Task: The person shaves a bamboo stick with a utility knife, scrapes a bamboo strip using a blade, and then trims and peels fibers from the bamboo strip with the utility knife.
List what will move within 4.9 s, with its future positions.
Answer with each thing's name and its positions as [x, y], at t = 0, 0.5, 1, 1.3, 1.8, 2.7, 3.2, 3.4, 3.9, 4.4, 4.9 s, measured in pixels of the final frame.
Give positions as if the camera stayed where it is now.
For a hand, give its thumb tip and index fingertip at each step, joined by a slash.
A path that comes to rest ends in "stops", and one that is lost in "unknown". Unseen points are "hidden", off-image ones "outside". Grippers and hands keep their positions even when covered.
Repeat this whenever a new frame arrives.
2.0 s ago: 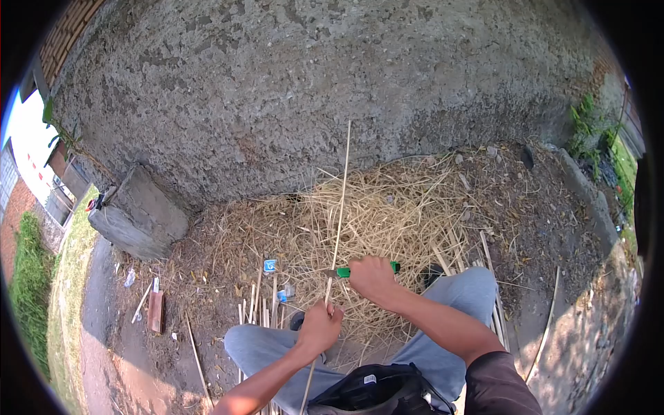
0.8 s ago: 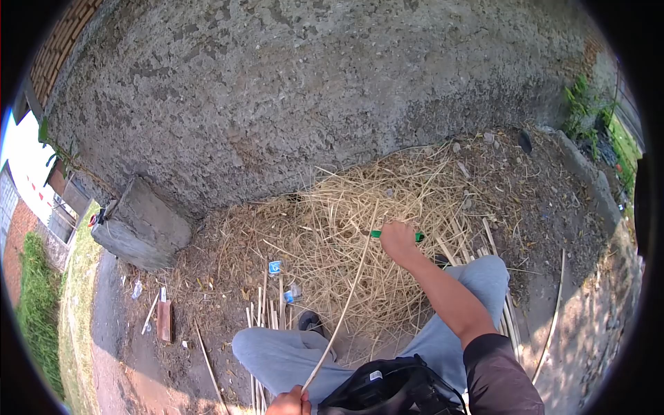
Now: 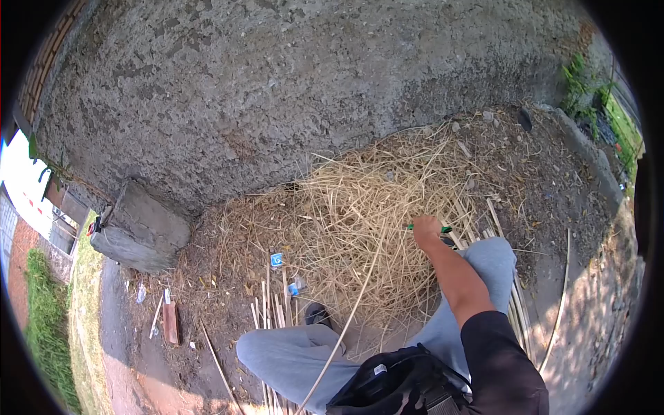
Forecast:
long thin bamboo strip: [321, 332] [309, 326] [320, 311] [325, 305] [348, 260] [335, 355] [304, 342] [292, 336] [330, 261] [347, 229] [342, 252]
green utility knife: [397, 214] [395, 208] [415, 195] [379, 272] [381, 265] [408, 218] [413, 221] [415, 222] [379, 251] [374, 255] [373, 244]

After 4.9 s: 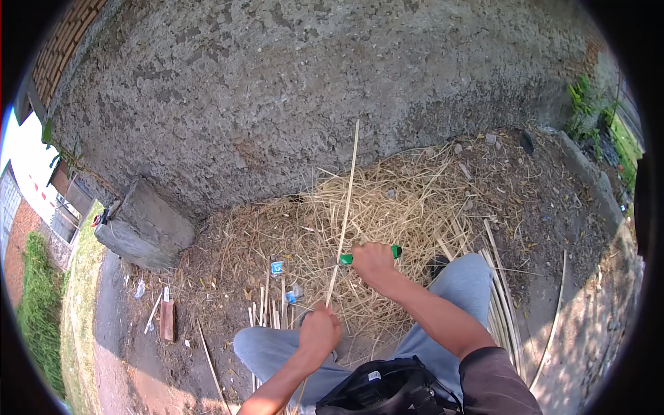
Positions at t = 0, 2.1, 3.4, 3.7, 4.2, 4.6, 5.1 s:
long thin bamboo strip: [338, 259] [256, 356] [329, 225] [317, 230] [308, 237] [315, 234] [321, 228]
green utility knife: [367, 255] [405, 243] [446, 200] [436, 204] [436, 212] [435, 211] [438, 204]
left hand: [331, 312]/[326, 316] outside [261, 264]/[250, 255] [256, 268]/[247, 260] [264, 264]/[254, 257] [264, 266]/[255, 258] [264, 265]/[260, 260]
right hand: [358, 256]/[360, 257] [399, 249]/[405, 247] [428, 182]/[428, 179] [421, 181]/[420, 183] [425, 188]/[422, 192] [421, 189]/[418, 190] [429, 177]/[423, 175]

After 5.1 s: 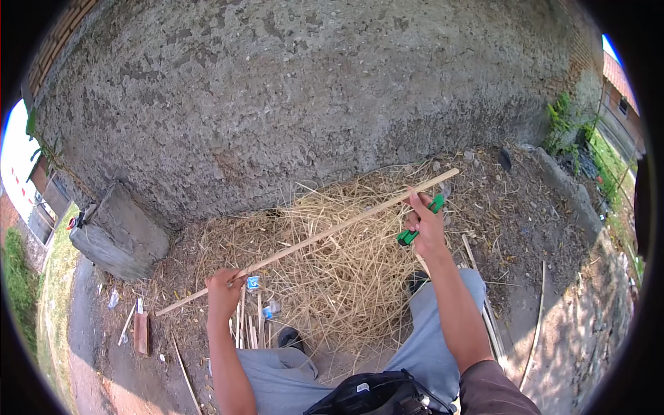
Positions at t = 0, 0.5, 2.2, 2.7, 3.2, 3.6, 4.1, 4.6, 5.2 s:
long thin bamboo strip: [305, 243] [304, 260] [328, 330] [299, 355] [274, 374] [304, 303] [326, 278] [328, 265] [326, 270]
green utility knife: [423, 219] [418, 218] [372, 256] [382, 258] [391, 259] [352, 299] [346, 296] [351, 293] [352, 286]
left hand: [244, 280]/[240, 274] [260, 301]/[253, 301] [312, 398]/[308, 396] unknown
right hand: [415, 193]/[409, 190] [402, 202]/[404, 201] [366, 252]/[368, 255] unknown

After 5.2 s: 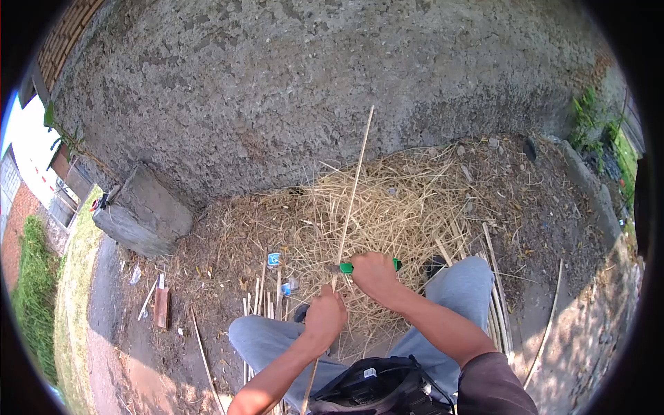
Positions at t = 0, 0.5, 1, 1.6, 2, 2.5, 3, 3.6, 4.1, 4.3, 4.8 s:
long thin bamboo strip: [341, 249] [338, 258] [334, 302] [315, 347] [307, 316] [294, 263] [325, 222] [318, 219] [311, 220] stops
green utility knife: [366, 267] [365, 257] [382, 243] [399, 245] [403, 230] [410, 197] [448, 185] [442, 196] stops
left hand: [339, 294]/[330, 297] [333, 307]/[325, 308] [320, 363]/[312, 357] [279, 412]/[274, 407] unknown
right hand: [357, 267]/[360, 269] [357, 255]/[359, 258] [379, 239]/[381, 243] [392, 241]/[394, 242] unknown

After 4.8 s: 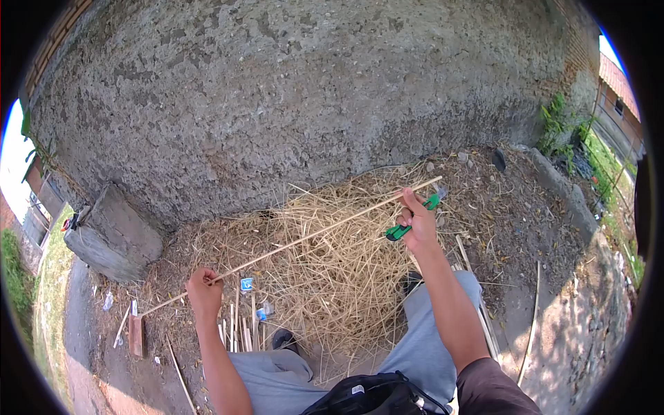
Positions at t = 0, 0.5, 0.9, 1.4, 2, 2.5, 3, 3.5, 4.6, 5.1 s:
long thin bamboo strip: [287, 246] [288, 247] [302, 259] [324, 261] [323, 264] [320, 309] [302, 366] hidden hidden hidden
green utility knife: [416, 216] [417, 217] [427, 208] [356, 273] [350, 269] [365, 250] [376, 248] hidden hidden hidden
left hand: [218, 280]/[213, 279] [222, 284]/[217, 280] [259, 298]/[251, 297] [317, 298]/[307, 317] [324, 306]/[314, 313] [312, 362]/[302, 366] outside unknown
right hand: [409, 189]/[403, 193] [411, 189]/[408, 195] [426, 177]/[422, 180] [345, 270]/[346, 270] [343, 271]/[345, 272] [359, 249]/[360, 251] [368, 248]/[370, 250] unknown

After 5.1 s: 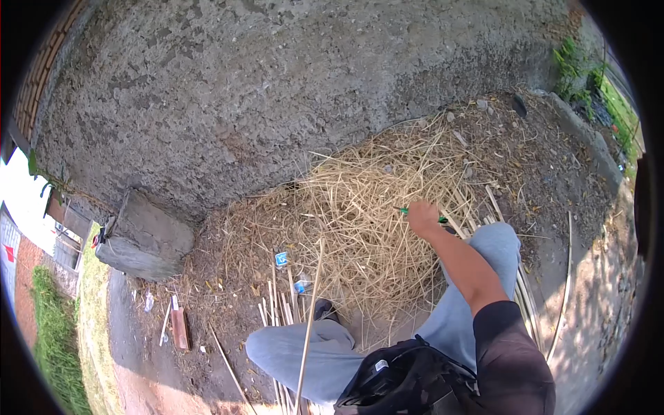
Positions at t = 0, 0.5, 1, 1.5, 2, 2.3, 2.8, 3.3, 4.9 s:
long thin bamboo strip: hidden hidden [330, 243] [355, 253] [334, 233] [333, 236] [350, 308] [338, 306] hidden
green utility knife: hidden hidden [372, 257] [387, 211] [368, 250] [366, 243] [400, 205] [374, 249] hidden

